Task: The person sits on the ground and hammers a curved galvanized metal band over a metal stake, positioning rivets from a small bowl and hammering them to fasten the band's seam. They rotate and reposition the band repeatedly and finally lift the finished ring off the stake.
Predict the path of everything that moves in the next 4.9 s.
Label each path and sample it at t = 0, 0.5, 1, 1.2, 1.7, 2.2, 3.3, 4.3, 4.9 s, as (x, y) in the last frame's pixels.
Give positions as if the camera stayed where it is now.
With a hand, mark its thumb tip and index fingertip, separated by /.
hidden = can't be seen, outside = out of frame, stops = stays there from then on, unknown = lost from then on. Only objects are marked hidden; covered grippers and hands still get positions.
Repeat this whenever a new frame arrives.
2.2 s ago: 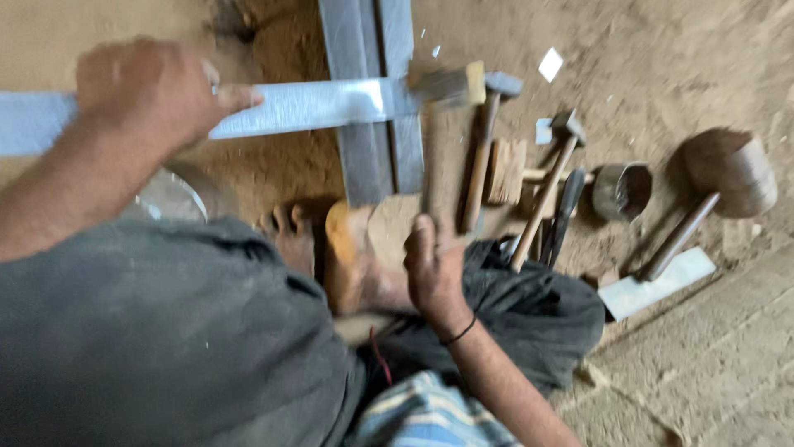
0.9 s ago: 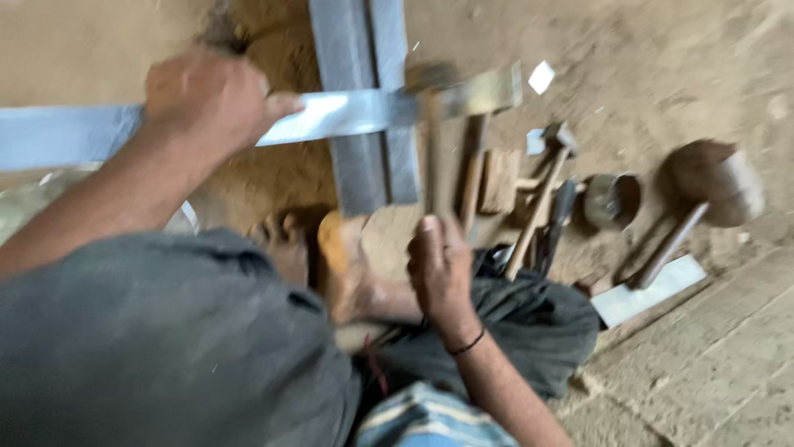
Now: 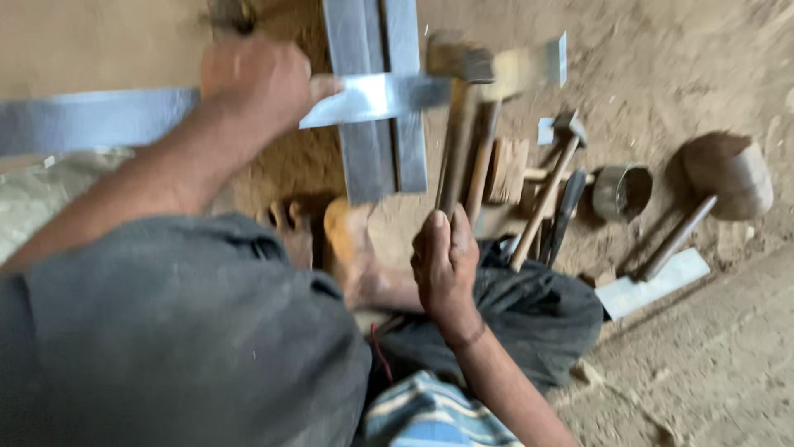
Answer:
galvanized metal band: (186, 114) (204, 111) (216, 107) (283, 109) (270, 102) (290, 98) (302, 101) (345, 100) (382, 92)
small hammer with dark wooden handle: (455, 147) (436, 151) (412, 160) (410, 159) (412, 160) (455, 147) (426, 145) (452, 150) (441, 148)
left hand: (354, 84)/(286, 86) (359, 90)/(291, 100) (364, 91)/(298, 97) (287, 102)/(221, 111) (248, 99)/(175, 111) (275, 94)/(213, 105) (321, 92)/(260, 66) (362, 86)/(301, 76) (369, 87)/(307, 90)
right hand: (437, 206)/(432, 227) (428, 212)/(420, 231) (410, 215)/(414, 228) (409, 215)/(410, 229) (409, 218)/(406, 228) (431, 208)/(428, 228) (422, 209)/(418, 229) (436, 207)/(434, 229) (428, 208)/(419, 221)

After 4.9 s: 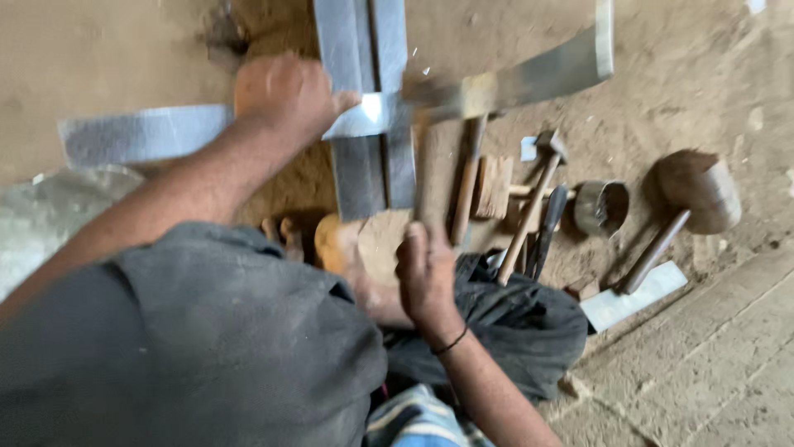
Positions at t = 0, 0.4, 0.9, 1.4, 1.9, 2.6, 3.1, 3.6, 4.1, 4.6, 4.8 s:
galvanized metal band: (372, 114) (357, 118) (377, 114) (380, 113) (427, 106) (460, 100) (482, 94) (503, 65) (514, 41) (504, 48) (493, 50)
small hammer with dark wooden handle: (429, 168) (401, 173) (439, 159) (412, 164) (403, 171) (419, 157) (402, 175) (431, 169) (404, 165) (440, 166) (436, 162)
left hand: (359, 110)/(300, 112) (273, 126)/(217, 142) (291, 122)/(231, 121) (310, 114)/(253, 119) (322, 112)/(267, 115) (343, 105)/(283, 113) (357, 107)/(299, 107) (269, 121)/(219, 131) (284, 112)/(235, 128) (301, 102)/(251, 118) (309, 103)/(261, 118)
right hand: (417, 225)/(409, 238) (401, 225)/(404, 240) (422, 215)/(420, 242) (411, 228)/(404, 244) (402, 225)/(400, 239) (416, 222)/(406, 236) (397, 227)/(395, 243) (418, 222)/(413, 243) (408, 224)/(404, 243) (428, 216)/(420, 236) (423, 220)/(415, 240)

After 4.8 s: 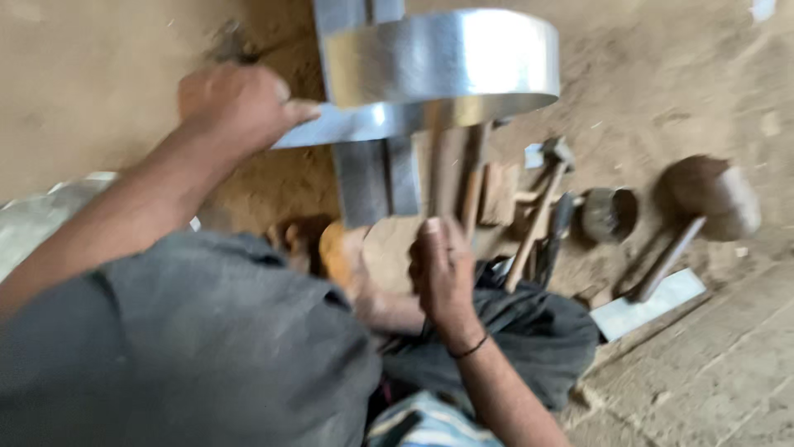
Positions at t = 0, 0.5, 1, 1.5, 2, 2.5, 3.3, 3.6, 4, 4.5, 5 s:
galvanized metal band: (496, 56) (518, 40) (479, 71) (453, 62) (364, 155) (416, 68) (419, 70) (416, 82) (413, 77) stops
small hammer with dark wooden handle: (440, 168) (407, 167) (442, 172) (441, 179) (463, 246) (420, 215) (440, 167) (437, 169) (402, 175) (438, 172) (420, 165)
left hand: (315, 111)/(268, 127) (321, 113)/(280, 118) (333, 95)/(325, 76) (353, 140)/(325, 109) (359, 71)/(329, 71) (322, 97)/(311, 76) (310, 113)/(277, 66) (305, 124)/(272, 75) (303, 113)/(285, 69) (302, 126)/(280, 71) (300, 116)/(280, 63)
right hand: (428, 225)/(419, 246) (413, 225)/(410, 246) (432, 217)/(424, 239) (432, 232)/(429, 251) (460, 291)/(446, 310) (423, 274)/(418, 295) (427, 220)/(420, 244) (424, 223)/(417, 244) (402, 229)/(401, 248) (425, 224)/(414, 247) (418, 227)/(407, 248)

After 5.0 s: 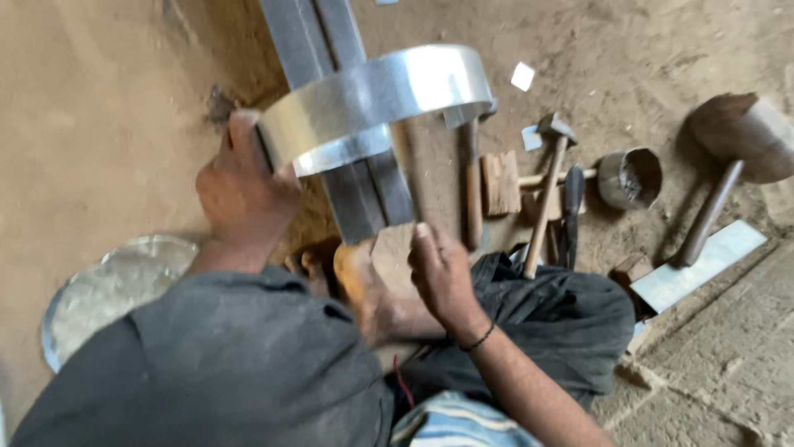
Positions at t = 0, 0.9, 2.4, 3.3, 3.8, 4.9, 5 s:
small hammer with dark wooden handle: (409, 174) (417, 175) (393, 178) (402, 173) (398, 179) (399, 182) (410, 178)
left hand: (289, 154)/(258, 114) (292, 158)/(261, 111) (303, 148)/(269, 117) (297, 152)/(262, 111) (305, 146)/(263, 113) (282, 150)/(267, 115) (288, 154)/(272, 117)

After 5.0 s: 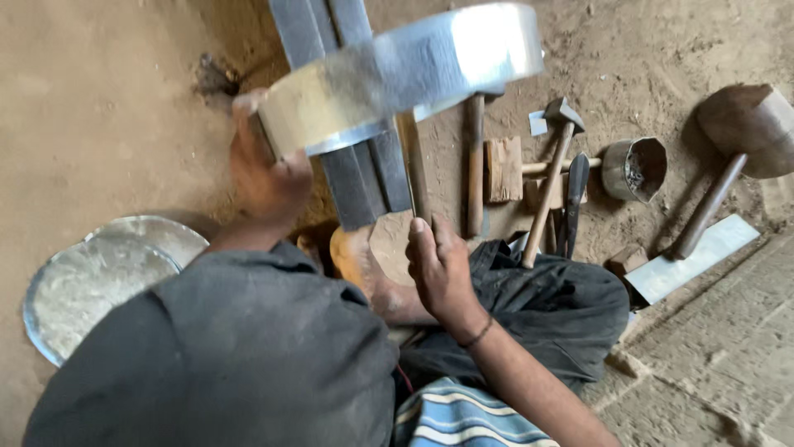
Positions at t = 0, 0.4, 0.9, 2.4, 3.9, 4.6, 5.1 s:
galvanized metal band: (397, 71) (397, 66) (394, 64) (359, 74) (375, 62) (371, 62) (366, 59)
small hammer with dark wooden handle: (413, 161) (394, 167) (386, 168) (404, 159) (396, 153) (405, 154) (413, 150)
left hand: (285, 132)/(268, 91) (304, 124)/(275, 93) (306, 126)/(275, 87) (316, 123)/(290, 95) (308, 119)/(300, 100) (330, 108)/(289, 78) (278, 122)/(255, 89)
right hand: (417, 218)/(419, 240) (405, 224)/(409, 244) (397, 220)/(403, 234) (409, 214)/(412, 232) (409, 215)/(412, 237) (413, 212)/(413, 230) (419, 209)/(416, 230)

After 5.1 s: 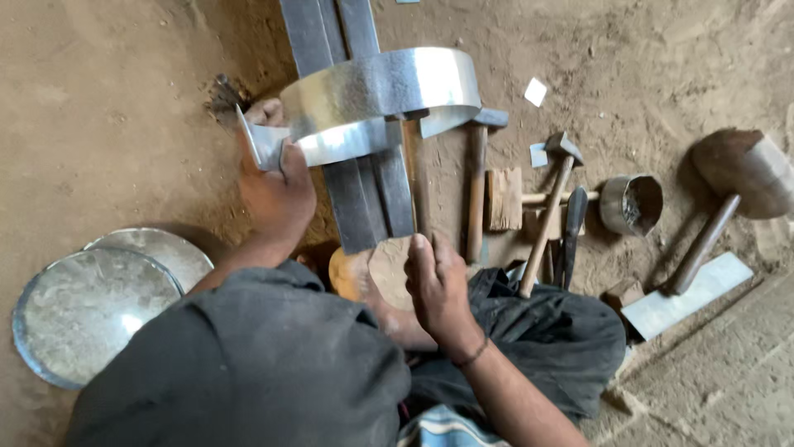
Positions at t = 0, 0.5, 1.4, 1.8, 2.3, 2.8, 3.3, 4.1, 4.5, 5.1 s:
galvanized metal band: (376, 87) (381, 88) (380, 98) (397, 93) (404, 96) (389, 138) (384, 124) (391, 104) (387, 109) (370, 100)
small hammer with dark wooden handle: (417, 176) (414, 173) (422, 186) (395, 185) (410, 188) (464, 244) (488, 266) (507, 47) (486, 63) (423, 217)
left hand: (286, 143)/(266, 110) (317, 136)/(290, 115) (290, 158)/(279, 125) (317, 158)/(276, 132) (334, 154)/(288, 131) (345, 127)/(310, 133) (305, 118)/(296, 81) (312, 140)/(279, 74) (311, 135)/(289, 82) (324, 137)/(319, 136)
right hand: (420, 235)/(416, 255) (417, 236)/(412, 256) (425, 243)/(425, 263) (405, 246)/(410, 267) (416, 242)/(416, 261) (465, 294)/(458, 309) (463, 310)/(467, 309) (471, 106)/(473, 109) (445, 128)/(455, 135) (426, 275)/(423, 292)

